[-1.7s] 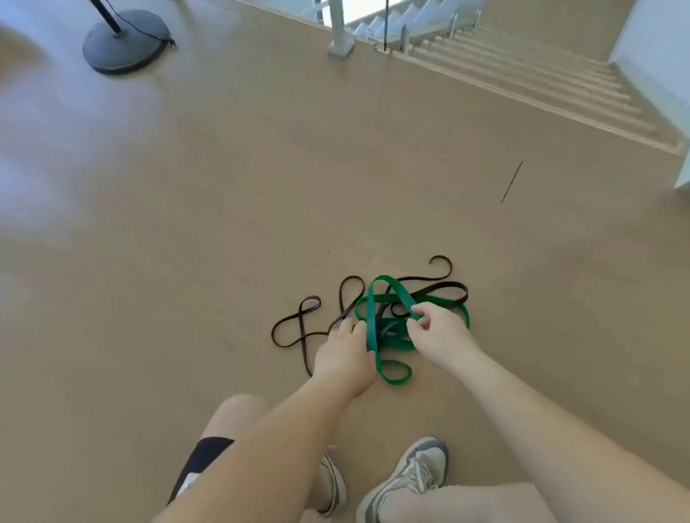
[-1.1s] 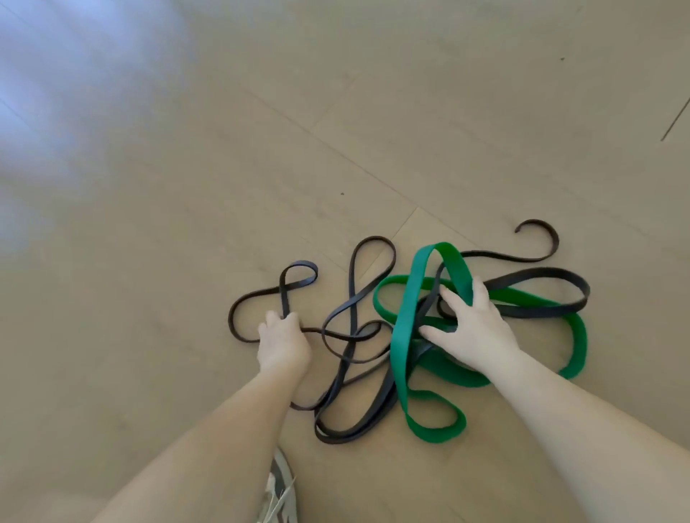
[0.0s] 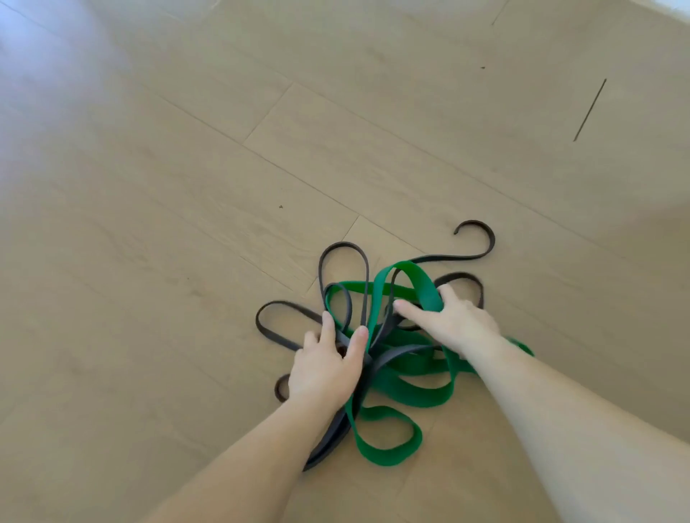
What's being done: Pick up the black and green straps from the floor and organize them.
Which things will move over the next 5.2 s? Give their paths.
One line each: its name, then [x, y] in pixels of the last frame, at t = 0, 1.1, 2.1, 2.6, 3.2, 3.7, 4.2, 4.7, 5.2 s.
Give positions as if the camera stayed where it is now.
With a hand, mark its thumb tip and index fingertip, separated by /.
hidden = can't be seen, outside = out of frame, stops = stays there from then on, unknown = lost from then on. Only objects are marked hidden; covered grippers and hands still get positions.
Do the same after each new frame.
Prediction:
wide black strap: [372, 361] hidden hidden hidden hidden outside outside stops
green strap: [410, 350] [565, 239] hidden hidden outside outside outside stops
thin black strap: [340, 307] [474, 189] hidden hidden outside outside outside stops
left hand: [361, 326]/[327, 308] outside unknown

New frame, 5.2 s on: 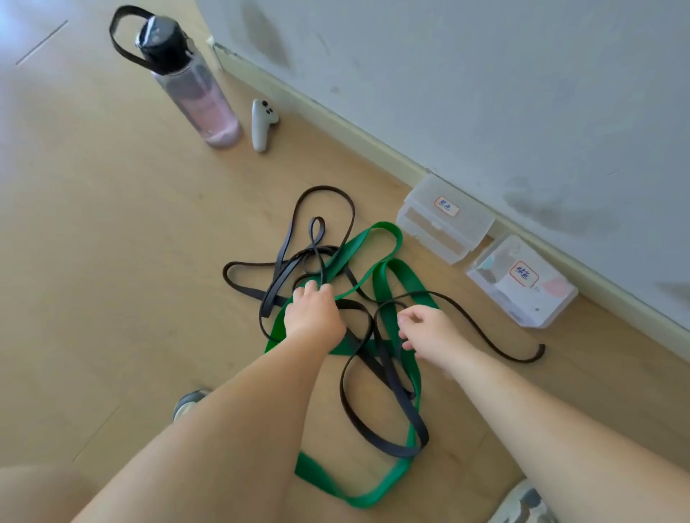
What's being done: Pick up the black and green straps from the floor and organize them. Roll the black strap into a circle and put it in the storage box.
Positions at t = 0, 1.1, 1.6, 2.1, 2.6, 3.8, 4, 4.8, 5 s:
wide black strap: [386, 383] [389, 380] [420, 401] hidden hidden hidden hidden hidden hidden
left hand: [328, 317]/[327, 297] [394, 337]/[379, 311] [410, 308]/[401, 311] [618, 233]/[590, 233] outside [670, 316]/outside outside [511, 302]/[571, 248] outside
right hand: [404, 316]/[396, 323] [402, 320]/[412, 311] [414, 291]/[412, 300] outside/[654, 142] unknown

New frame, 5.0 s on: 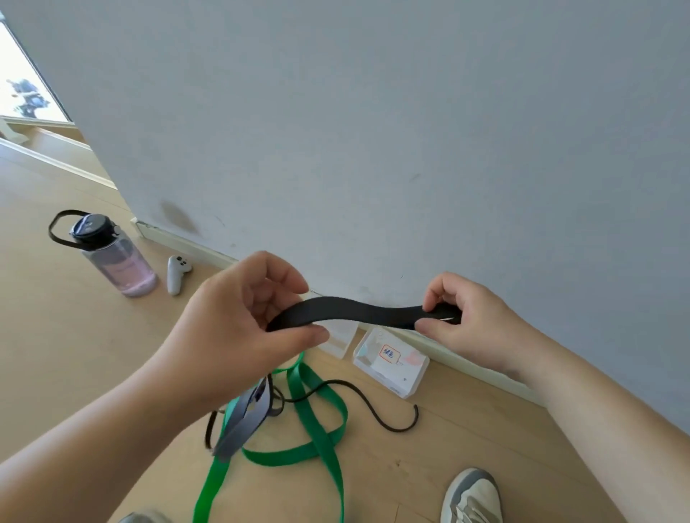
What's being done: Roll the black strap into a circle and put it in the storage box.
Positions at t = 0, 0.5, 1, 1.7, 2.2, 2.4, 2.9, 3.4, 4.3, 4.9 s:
wide black strap: [356, 312] [323, 326] [347, 318] [330, 310] [349, 300] [347, 302] [320, 327] [334, 315] [349, 322] [323, 349]
left hand: [325, 337]/[306, 297] [344, 342]/[312, 309] [310, 367]/[318, 352] [333, 318]/[313, 299] [290, 359]/[300, 340] [308, 325]/[291, 289] [325, 348]/[324, 290] [307, 342]/[308, 296] [301, 340]/[297, 299] [314, 376]/[338, 328]
right hand: [419, 325]/[426, 313] [334, 339]/[341, 309] [388, 302]/[374, 302] [344, 327]/[341, 289] [416, 273]/[406, 266] [418, 322]/[415, 315] [344, 333]/[335, 317] [395, 342]/[386, 310] [402, 355]/[390, 316] [341, 343]/[342, 331]

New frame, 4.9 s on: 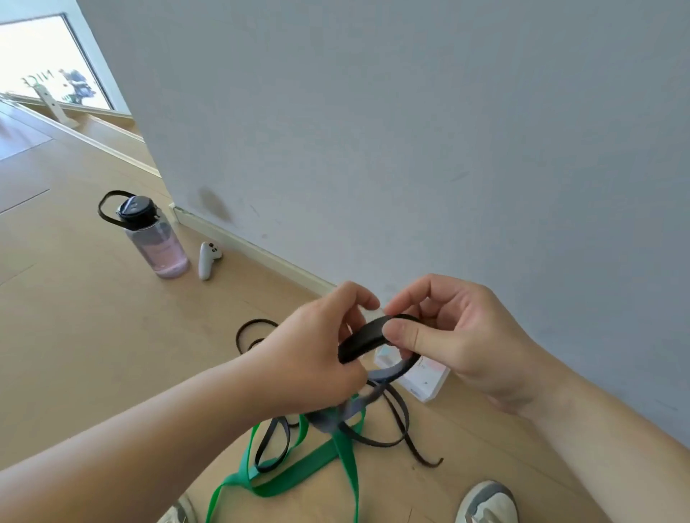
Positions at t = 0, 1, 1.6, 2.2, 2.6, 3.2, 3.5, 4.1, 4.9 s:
wide black strap: [369, 336] [395, 310] [392, 291] [425, 297] [411, 298] [414, 288] [405, 296] [366, 289] [383, 304]
left hand: [356, 363]/[383, 318] [359, 333]/[382, 277] [390, 301]/[400, 255] [405, 292]/[418, 292] [397, 298]/[422, 283] [395, 291]/[409, 269] [387, 301]/[396, 296] [351, 287]/[365, 276] [375, 309]/[386, 274]
right hand: [388, 331]/[390, 319] [415, 298]/[405, 291] [396, 309]/[397, 298] [423, 303]/[424, 299] [425, 304]/[426, 303] [419, 284]/[422, 300] [417, 293]/[415, 304] [380, 294]/[373, 296] [395, 298]/[387, 293]

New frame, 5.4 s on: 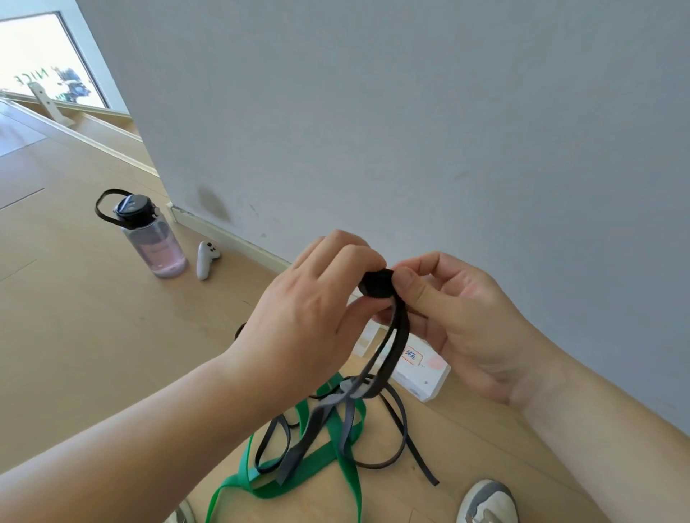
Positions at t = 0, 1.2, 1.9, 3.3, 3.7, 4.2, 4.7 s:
wide black strap: [378, 285] [380, 288] [385, 284] [380, 318] [378, 286] [381, 291] [378, 293]
left hand: [376, 290]/[372, 269] [391, 303]/[351, 281] [374, 293]/[378, 265] [380, 321]/[395, 268] [365, 292]/[373, 252] [371, 308]/[371, 256] [370, 300]/[376, 253]
right hand: [400, 281]/[392, 275] [395, 299]/[393, 277] [399, 296]/[408, 270] [402, 309]/[371, 315] [398, 298]/[402, 273] [402, 294]/[391, 274] [399, 295]/[404, 262]

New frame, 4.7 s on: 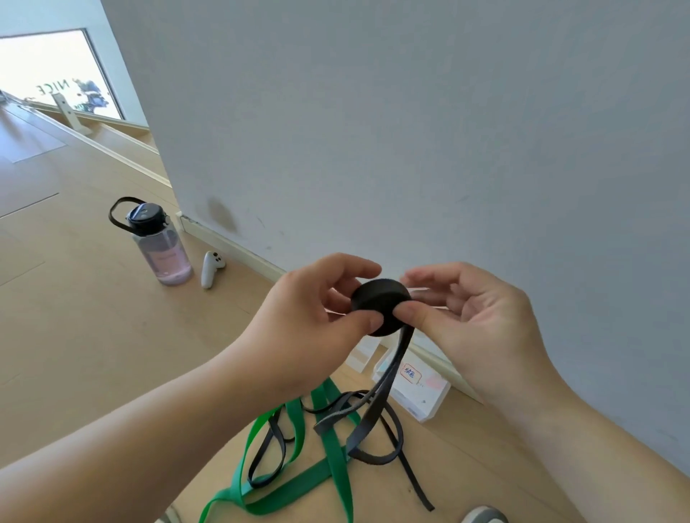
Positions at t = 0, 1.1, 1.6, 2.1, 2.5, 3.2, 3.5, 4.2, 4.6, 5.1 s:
wide black strap: [381, 306] [382, 285] [387, 323] [391, 296] [380, 332] [385, 324] [386, 287] [394, 285] [388, 324] [393, 293]
left hand: [373, 313]/[381, 268] [361, 298]/[361, 261] [374, 326]/[395, 291] [369, 310]/[370, 266] [373, 337]/[388, 309] [370, 311]/[385, 290] [357, 280]/[353, 264] [366, 290]/[362, 268] [372, 322]/[392, 278] [365, 301]/[369, 261]
right hand: [400, 309]/[407, 278] [411, 295]/[413, 265] [416, 311]/[379, 300] [422, 297]/[417, 268] [402, 316]/[382, 307] [409, 314]/[395, 290] [412, 295]/[409, 254] [426, 285]/[426, 247] [417, 307]/[381, 294] [427, 289]/[414, 257]

